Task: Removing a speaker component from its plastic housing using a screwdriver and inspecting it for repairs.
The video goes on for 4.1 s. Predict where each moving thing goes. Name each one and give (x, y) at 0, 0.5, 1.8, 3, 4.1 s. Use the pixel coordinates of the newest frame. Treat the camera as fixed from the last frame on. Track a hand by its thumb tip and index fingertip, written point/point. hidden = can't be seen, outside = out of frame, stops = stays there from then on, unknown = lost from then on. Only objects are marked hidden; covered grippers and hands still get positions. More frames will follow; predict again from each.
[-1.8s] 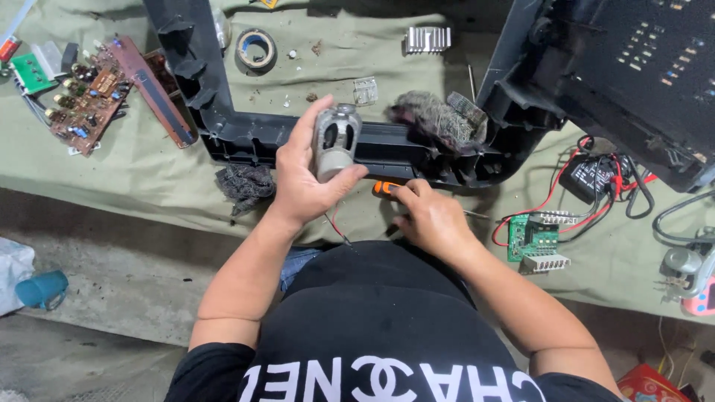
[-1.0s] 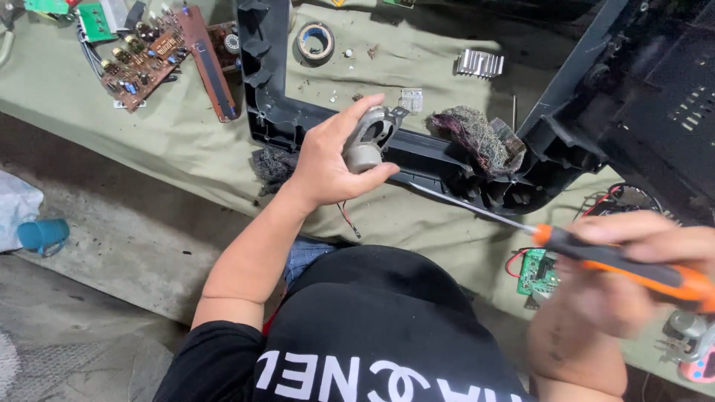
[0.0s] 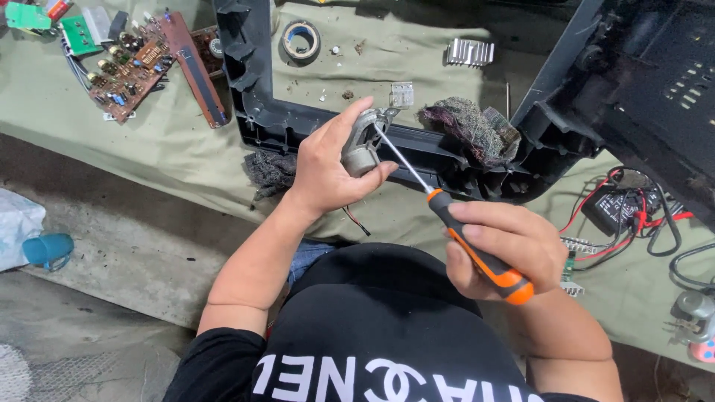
oval metal speaker: (363, 143) (367, 143) (362, 141) (372, 160) (374, 154)
orange and black screwdriver: (445, 208) (450, 211) (534, 174) (480, 202) (517, 207)
left hand: (393, 165)/(371, 100) (393, 162)/(372, 103) (384, 170)/(365, 102) (377, 191)/(388, 121) (395, 183)/(390, 118)
right hand: (450, 241)/(463, 237) (460, 235)/(472, 227) (611, 160)/(592, 160) (520, 224)/(517, 207) (579, 225)/(570, 212)

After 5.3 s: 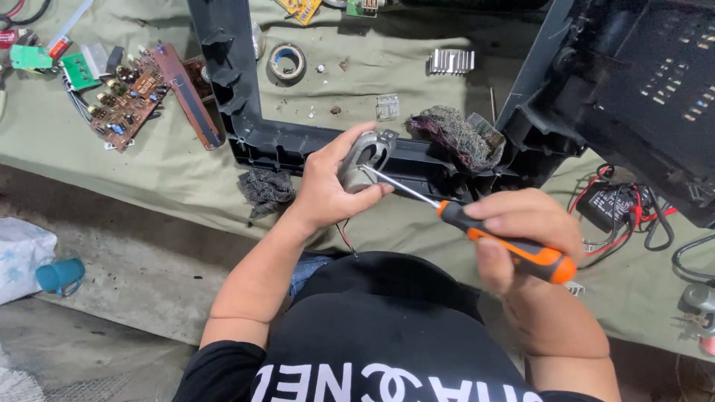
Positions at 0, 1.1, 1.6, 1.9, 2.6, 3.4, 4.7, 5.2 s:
oval metal speaker: (364, 161) (360, 158) (364, 164) (364, 163) (366, 163) (351, 171) (287, 115) (325, 147)
orange and black screwdriver: (460, 217) (471, 218) (443, 219) (439, 220) (431, 222) (480, 225) (480, 188) (510, 186)
left hand: (388, 187)/(374, 126) (384, 183)/(369, 124) (389, 190)/(373, 126) (389, 190)/(373, 126) (386, 191)/(374, 127) (350, 185)/(360, 126) (273, 120)/(263, 87) (317, 148)/(334, 107)
right hand: (488, 237)/(491, 225) (510, 241)/(514, 227) (459, 245)/(468, 236) (452, 246)/(462, 237) (444, 254)/(451, 245) (521, 250)/(518, 232) (511, 198)/(513, 188) (576, 200)/(550, 191)

